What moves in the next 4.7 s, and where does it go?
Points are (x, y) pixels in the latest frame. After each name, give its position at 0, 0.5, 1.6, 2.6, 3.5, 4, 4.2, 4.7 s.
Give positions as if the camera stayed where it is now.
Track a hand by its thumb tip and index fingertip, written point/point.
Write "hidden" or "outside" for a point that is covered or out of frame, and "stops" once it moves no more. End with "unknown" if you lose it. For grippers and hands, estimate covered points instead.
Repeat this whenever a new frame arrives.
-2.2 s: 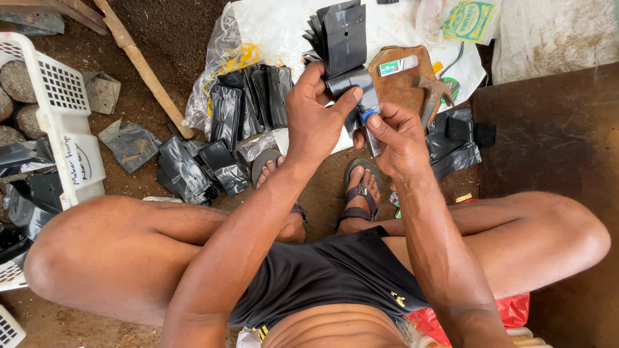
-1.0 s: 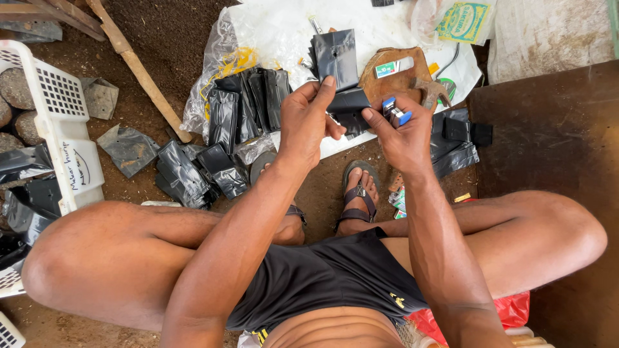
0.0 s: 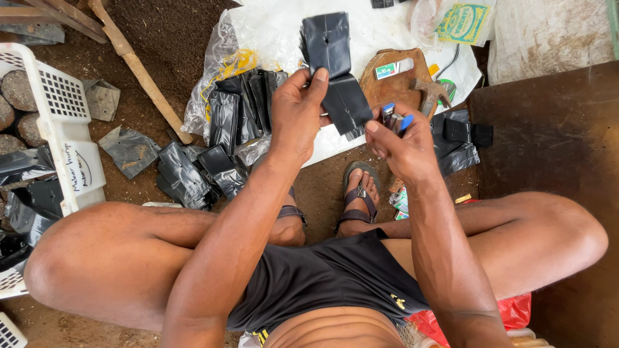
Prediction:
stack of black plastic bags: (335, 72) (327, 60) (335, 64) (338, 69) (341, 81) (337, 78) (322, 66) (331, 64)
blue-tipped metal stapler: (396, 120) (363, 128) (365, 128) (361, 126) (397, 116) (394, 120) (375, 123) (363, 123)
left hand: (322, 72)/(331, 83) (314, 60)/(324, 71) (324, 66)/(328, 82) (328, 72)/(335, 81) (331, 83)/(336, 103) (326, 77)/(333, 87) (312, 67)/(317, 83) (321, 67)/(325, 81)
right hand: (369, 122)/(370, 115) (367, 125)/(357, 109) (371, 125)/(359, 112) (364, 122)/(354, 114) (370, 110)/(372, 113) (369, 114)/(367, 119) (382, 116)/(359, 97) (364, 125)/(358, 107)

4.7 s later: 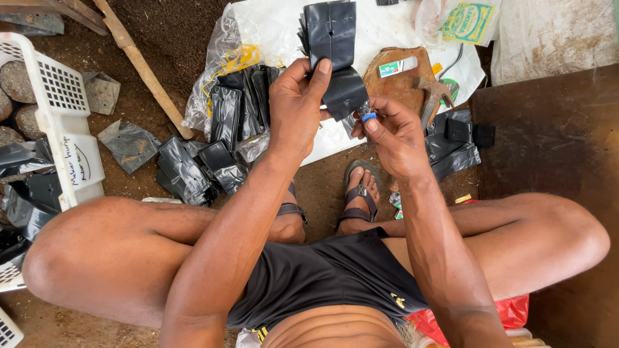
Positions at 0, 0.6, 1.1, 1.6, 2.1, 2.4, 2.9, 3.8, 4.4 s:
stack of black plastic bags: (337, 61) (343, 65) (345, 67) (342, 65) (346, 67) (350, 69) (342, 68) (345, 88) (343, 86)
blue-tipped metal stapler: (368, 121) (370, 122) (370, 120) (367, 126) (363, 126) (364, 123) (397, 118) (399, 115) (405, 117)
left hand: (326, 64)/(330, 78) (332, 67)/(337, 77) (334, 69)/(339, 77) (334, 67)/(336, 80) (338, 71)/(343, 78) (340, 73)/(345, 80) (335, 69)/(333, 88) (338, 85)/(338, 104) (334, 87)/(341, 99)
right hand: (368, 123)/(362, 105) (370, 125)/(364, 105) (371, 124)/(365, 104) (369, 127)/(360, 112) (363, 128)/(358, 115) (363, 124)/(360, 114) (376, 121)/(370, 109) (371, 107)/(378, 115) (367, 124)/(377, 117)

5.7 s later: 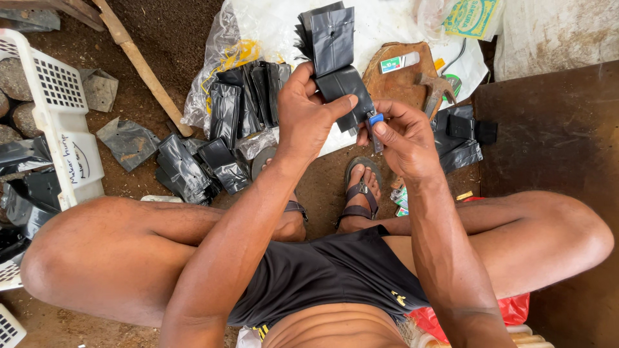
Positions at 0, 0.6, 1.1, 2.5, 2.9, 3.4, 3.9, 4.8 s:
stack of black plastic bags: (335, 64) (341, 66) (329, 57) (277, 27) (275, 25) (273, 26) (290, 27) (410, 59)
blue-tipped metal stapler: (375, 127) (378, 125) (378, 121) (330, 138) stops
orange-tipped metal stapler: hidden hidden hidden hidden hidden hidden (346, 78) (430, 133)
left hand: (352, 99)/(338, 68) (359, 102)/(343, 70) (350, 87)/(333, 56) (299, 50)/(282, 27) (297, 49)/(280, 25) (297, 49)/(280, 25) (312, 54)/(295, 30) (419, 91)/(413, 60)
right hand: (376, 125)/(369, 109) (379, 123)/(371, 109) (387, 117)/(374, 104) (354, 93)/(354, 85) (354, 89)/(356, 84) (335, 81)/(338, 76) (339, 87)/(349, 85) (419, 134)/(430, 130)

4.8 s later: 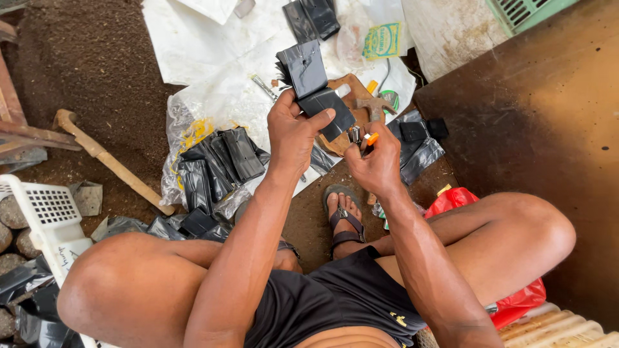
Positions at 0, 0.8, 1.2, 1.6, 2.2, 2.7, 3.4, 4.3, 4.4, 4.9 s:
stack of black plastic bags: (313, 90) (337, 88) (340, 85) (340, 83) (344, 87) (343, 95) stops
orange-tipped metal stapler: (363, 139) (372, 137) (370, 141) (369, 142) (373, 139) stops
left hand: (331, 111)/(317, 89) (355, 128)/(340, 93) (354, 128)/(340, 88) (353, 131)/(342, 88) (359, 135)/(347, 95) (348, 113)/(344, 98) (347, 121)/(345, 104) (361, 139)/(349, 98) (361, 140)/(350, 101) (352, 118)/(345, 103)
right hand: (354, 144)/(362, 137) (360, 146)/(371, 136) (374, 151)/(373, 117) (375, 146)/(362, 125) (380, 141)/(371, 129) (378, 146)/(368, 128) (382, 141)/(373, 132) stops

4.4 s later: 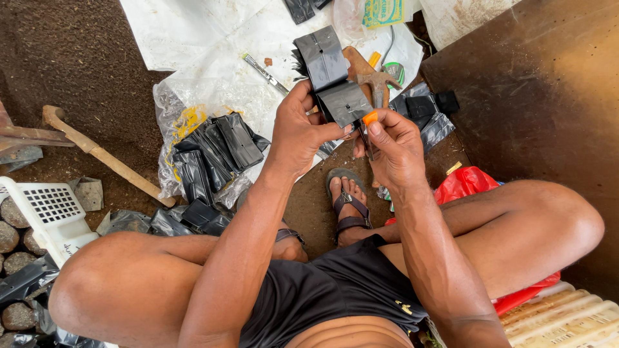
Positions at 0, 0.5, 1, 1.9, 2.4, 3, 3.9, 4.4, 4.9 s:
stack of black plastic bags: (330, 81) (328, 80) (323, 83) (325, 79) (327, 84) (326, 85) (323, 87) (307, 86) (304, 84)
orange-tipped metal stapler: (368, 128) (367, 129) (367, 129) (373, 134) (372, 133) (367, 132) (372, 127) (366, 124) (354, 136)
left hand: (350, 127)/(336, 84) (339, 104)/(331, 87) (338, 104)/(329, 87) (340, 114)/(328, 81) (336, 109)/(330, 87) (326, 99)/(327, 87) (308, 88)/(322, 97) (291, 85)/(304, 90) (288, 85)/(303, 88)
right hand: (374, 125)/(363, 121) (374, 127)/(365, 121) (370, 128)/(363, 123) (384, 129)/(364, 120) (381, 127)/(366, 117) (375, 127)/(365, 118) (384, 123)/(362, 112) (358, 133)/(362, 121) (365, 137)/(362, 125)

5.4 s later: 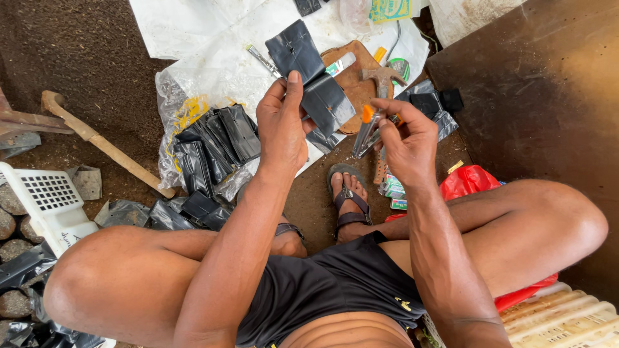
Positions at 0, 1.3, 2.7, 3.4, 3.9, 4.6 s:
stack of black plastic bags: (310, 77) (293, 84) (273, 85) (265, 80) stops
orange-tipped metal stapler: (369, 130) (313, 152) (346, 134) (367, 111) (369, 115) (375, 117)
left hand: (294, 78)/(308, 82) (280, 86)/(292, 92) (260, 89)/(271, 93) (252, 84)/(264, 88) stops
right hand: (381, 120)/(375, 105) (312, 169)/(315, 149) (340, 142)/(343, 130) (378, 125)/(367, 99) (377, 133)/(375, 109) (375, 135)/(386, 119)

